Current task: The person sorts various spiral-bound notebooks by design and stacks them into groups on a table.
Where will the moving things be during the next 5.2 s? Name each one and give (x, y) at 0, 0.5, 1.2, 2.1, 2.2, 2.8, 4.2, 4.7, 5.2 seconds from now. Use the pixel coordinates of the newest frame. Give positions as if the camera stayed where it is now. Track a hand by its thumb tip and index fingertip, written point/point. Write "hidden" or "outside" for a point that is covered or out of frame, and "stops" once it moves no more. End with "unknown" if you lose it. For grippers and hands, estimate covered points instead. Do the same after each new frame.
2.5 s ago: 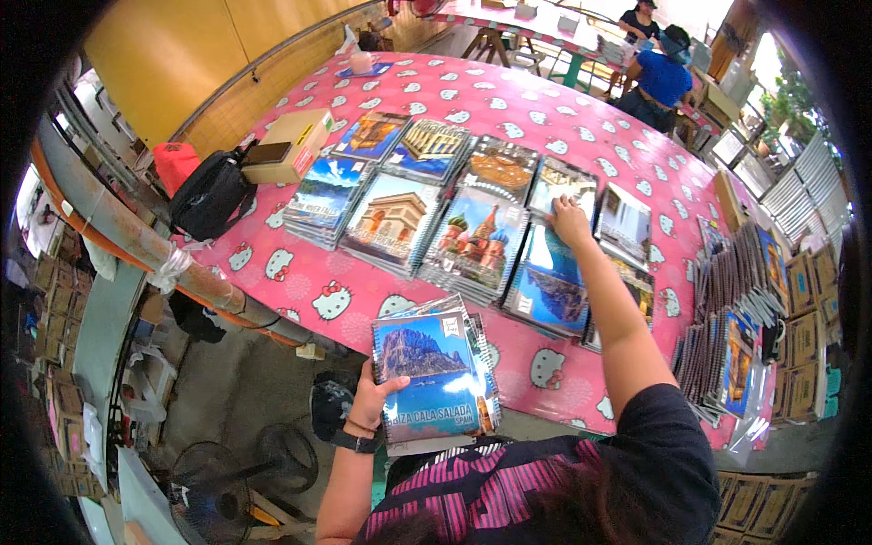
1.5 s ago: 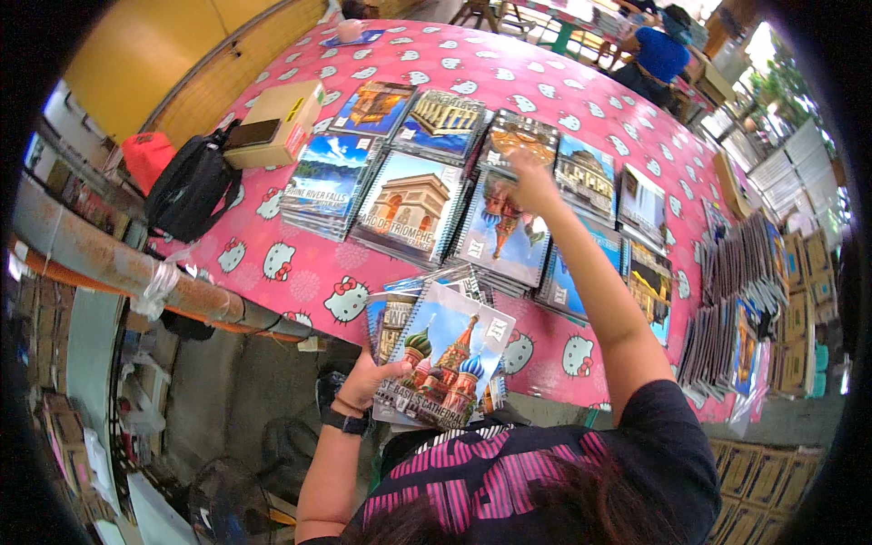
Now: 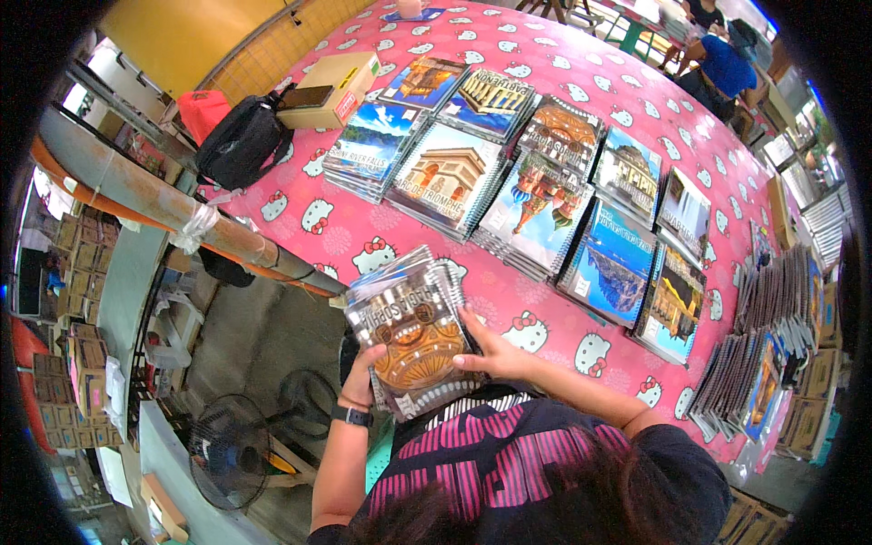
bundle of assorted spiral notebooks: (413, 335) (374, 289) (369, 272) (367, 276) (367, 273) (371, 282) (764, 410) (772, 394) (786, 391)
brown church interior notebook: (414, 343) (374, 291) hidden hidden hidden hidden hidden hidden hidden
Arc de Triomphe notebook: (447, 174) (409, 178) (367, 268) hidden hidden hidden hidden hidden hidden
Parthenon notebook: (489, 102) (489, 102) (413, 121) hidden hidden hidden hidden hidden hidden
Rhine River Falls notebook: (372, 140) (372, 140) (372, 140) (374, 285) (378, 283) (380, 348) hidden hidden hidden
golden tower notebook: (424, 82) (424, 82) (424, 82) (424, 82) (425, 78) (361, 262) (770, 417) (779, 396) (792, 394)
blue Ibiza notebook: hidden hidden hidden hidden hidden hidden (714, 311) (714, 311) (691, 288)
left hand: (383, 345)/(398, 327) (330, 289)/(351, 280) (334, 276)/(349, 268) (326, 277)/(336, 258) (341, 283)/(338, 261) (323, 278)/(340, 273) (754, 411)/(750, 395) (782, 380)/(756, 333) (681, 321)/(687, 324)
right hand: (456, 356)/(462, 306) (418, 229)/(405, 210) (438, 141)/(440, 139) (382, 120)/(386, 106) (422, 104)/(429, 85) (401, 232)/(426, 205) (794, 429)/(782, 402) (791, 401)/(778, 395) (683, 323)/(710, 290)

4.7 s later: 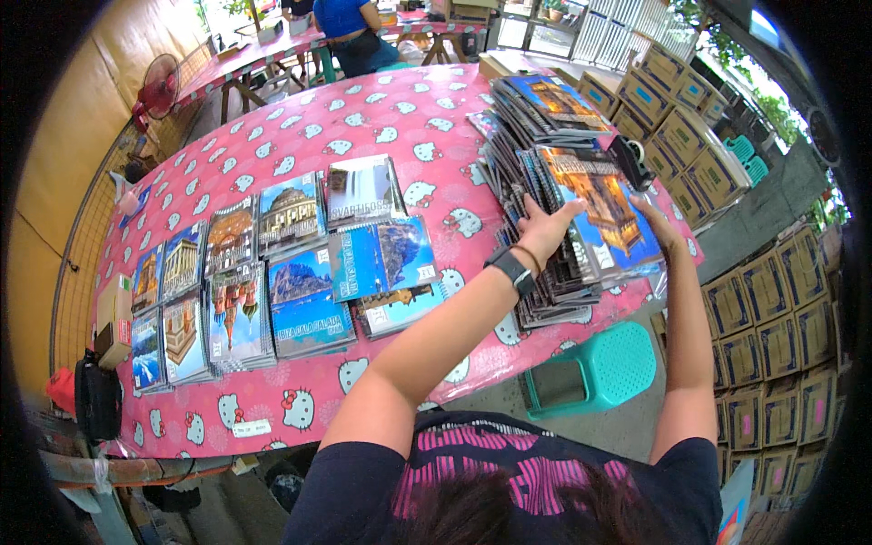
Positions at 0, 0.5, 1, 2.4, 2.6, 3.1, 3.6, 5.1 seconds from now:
bundle of assorted spiral notebooks: hidden hidden hidden (299, 415) (290, 446) (282, 433) (287, 420) (256, 428)
blue Ibiza notebook: (383, 258) (369, 254) (370, 312) (325, 297) (325, 297) (295, 357) (342, 404) (249, 427)
golden palace notebook: (401, 308) (401, 308) (401, 308) (289, 414) (279, 446) hidden hidden hidden
Svartifoss waterfall notebook: (361, 189) (361, 189) (361, 189) (362, 181) (315, 225) (276, 437) (274, 421) hidden
domed museum notebook: (290, 213) (290, 213) (290, 213) (290, 213) (290, 213) (290, 213) (290, 213) (249, 225)
left hand: (578, 199)/(518, 194) (397, 282)/(421, 271) (338, 345)/(361, 339) (290, 445)/(280, 418) (271, 461)/(277, 442) (257, 438)/(262, 425) (287, 436)/(275, 419) (245, 446)/(240, 437)
right hand: (629, 194)/(614, 204) (387, 288)/(382, 238) (364, 360)/(361, 343) (356, 218)/(357, 207) (317, 260)/(321, 251) (291, 411)/(276, 394) (286, 294)/(281, 284) (256, 263)/(254, 248)

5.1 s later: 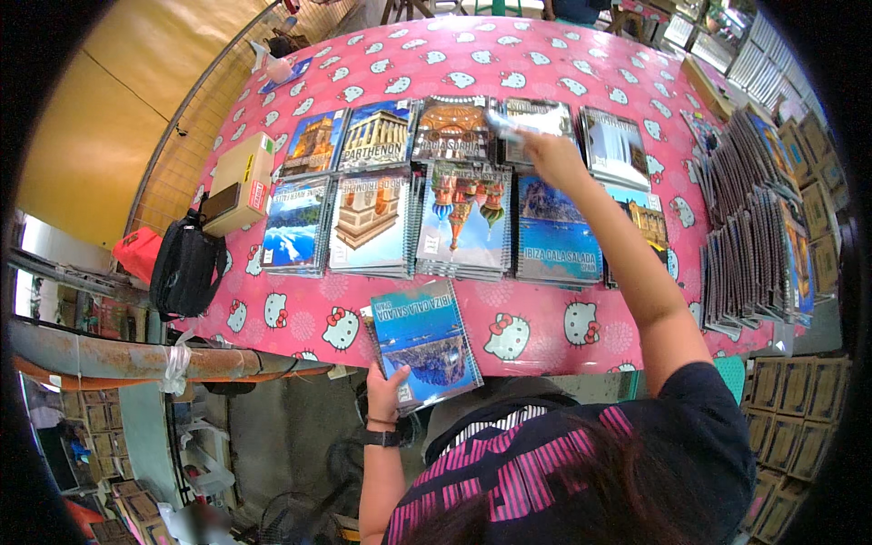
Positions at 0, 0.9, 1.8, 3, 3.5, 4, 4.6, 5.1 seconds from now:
bundle of assorted spiral notebooks: (422, 346) (408, 347) (373, 354) (354, 354) (366, 353) (367, 348) (365, 355) (488, 366)
St. Basil's Cathedral notebook: (465, 215) (406, 351) hidden hidden hidden hidden hidden hidden
Arc de Triomphe notebook: (371, 221) (371, 221) (349, 354) hidden hidden hidden hidden hidden
Rhine River Falls notebook: (294, 223) (294, 223) (294, 223) (353, 356) (365, 354) (369, 351) hidden hidden
golden tower notebook: (312, 144) (312, 144) (312, 144) (312, 144) (312, 144) (319, 139) (353, 356) (486, 367)
left hand: (402, 364)/(394, 351) (382, 352)/(379, 332) (337, 359)/(346, 348) (314, 362)/(339, 352) (344, 364)/(343, 350) (344, 362)/(340, 349) (341, 370)/(340, 354) (456, 378)/(458, 357)
right hand: (512, 170)/(507, 153) (441, 152)/(446, 132) (354, 317)/(337, 300) (303, 273)/(298, 264) (322, 155)/(315, 148) (334, 158)/(331, 151) (369, 320)/(362, 307) (625, 292)/(629, 250)

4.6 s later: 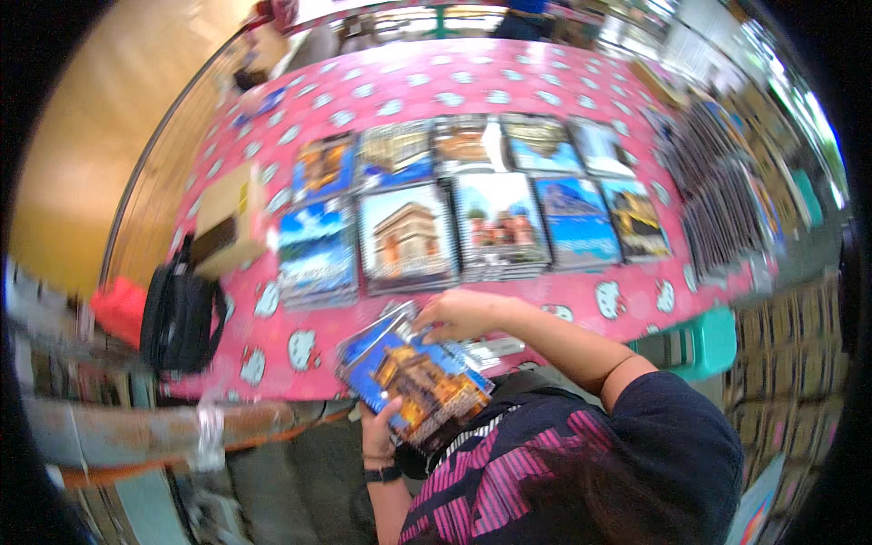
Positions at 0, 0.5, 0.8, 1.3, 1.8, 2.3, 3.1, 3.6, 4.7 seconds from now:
bundle of assorted spiral notebooks: (414, 380) (543, 360) (581, 347) (574, 350) (555, 356) (559, 352) (560, 354) (550, 362) (519, 362)
golden tower notebook: (414, 380) (541, 361) (574, 344) hidden hidden hidden hidden hidden hidden
golden palace notebook: (636, 219) (637, 226) (641, 296) (587, 350) hidden hidden hidden hidden hidden
Svartifoss waterfall notebook: (601, 147) (601, 147) (601, 147) (603, 151) (565, 361) hidden hidden hidden hidden
blue Ibiza notebook: (578, 222) (578, 222) (578, 222) (578, 222) (578, 222) (598, 326) (570, 363) hidden hidden
domed museum notebook: (541, 144) (541, 144) (541, 144) (541, 144) (541, 144) (541, 144) (572, 294) (552, 364) hidden
brown church interior notebook: (469, 143) (469, 143) (469, 143) (469, 143) (469, 143) (469, 143) (469, 143) (469, 143) (500, 363)
left hand: (394, 401)/(384, 385) (521, 376)/(513, 359) (565, 347)/(556, 340) (554, 361)/(536, 351) (532, 366)/(520, 355) (530, 364)/(525, 355) (526, 368)/(520, 357) (535, 385)/(512, 373) (484, 380)/(487, 365)
right hand: (435, 336)/(421, 325) (633, 272)/(631, 235) (646, 327)/(635, 308) (596, 173)/(596, 164) (607, 290)/(590, 266) (617, 327)/(598, 321) (604, 280)/(587, 266) (503, 263)/(488, 236) (470, 266)/(460, 249)

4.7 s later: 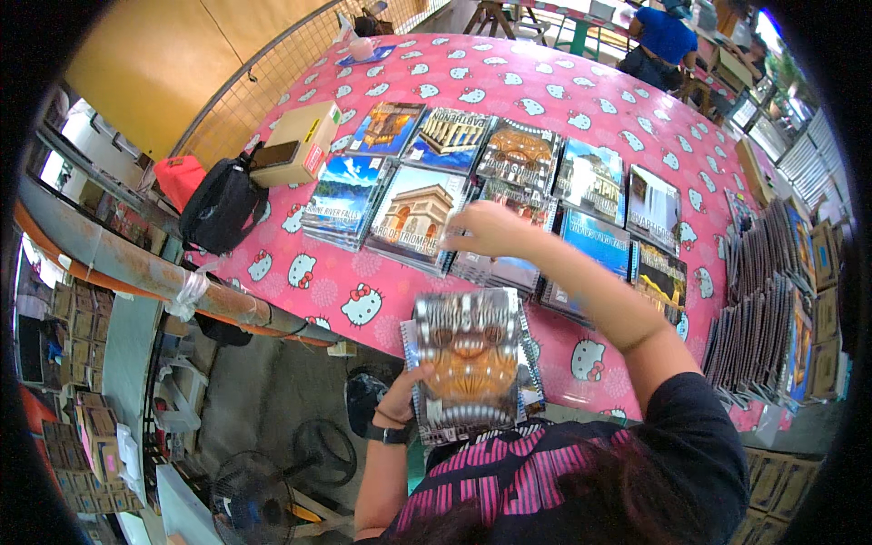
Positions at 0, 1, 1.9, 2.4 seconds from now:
bundle of assorted spiral notebooks: (470, 365) (470, 356) (475, 367) (522, 384)
Arc de Triomphe notebook: (416, 211) (471, 354) hidden hidden
Parthenon notebook: (447, 139) (453, 135) (507, 331) (525, 393)
left hand: (426, 361)/(443, 353) (435, 403)/(442, 371) (441, 374)/(449, 356) (492, 373)/(499, 357)
right hand: (459, 253)/(463, 236) (467, 174)/(468, 171) (520, 366)/(542, 321) (558, 383)/(573, 352)

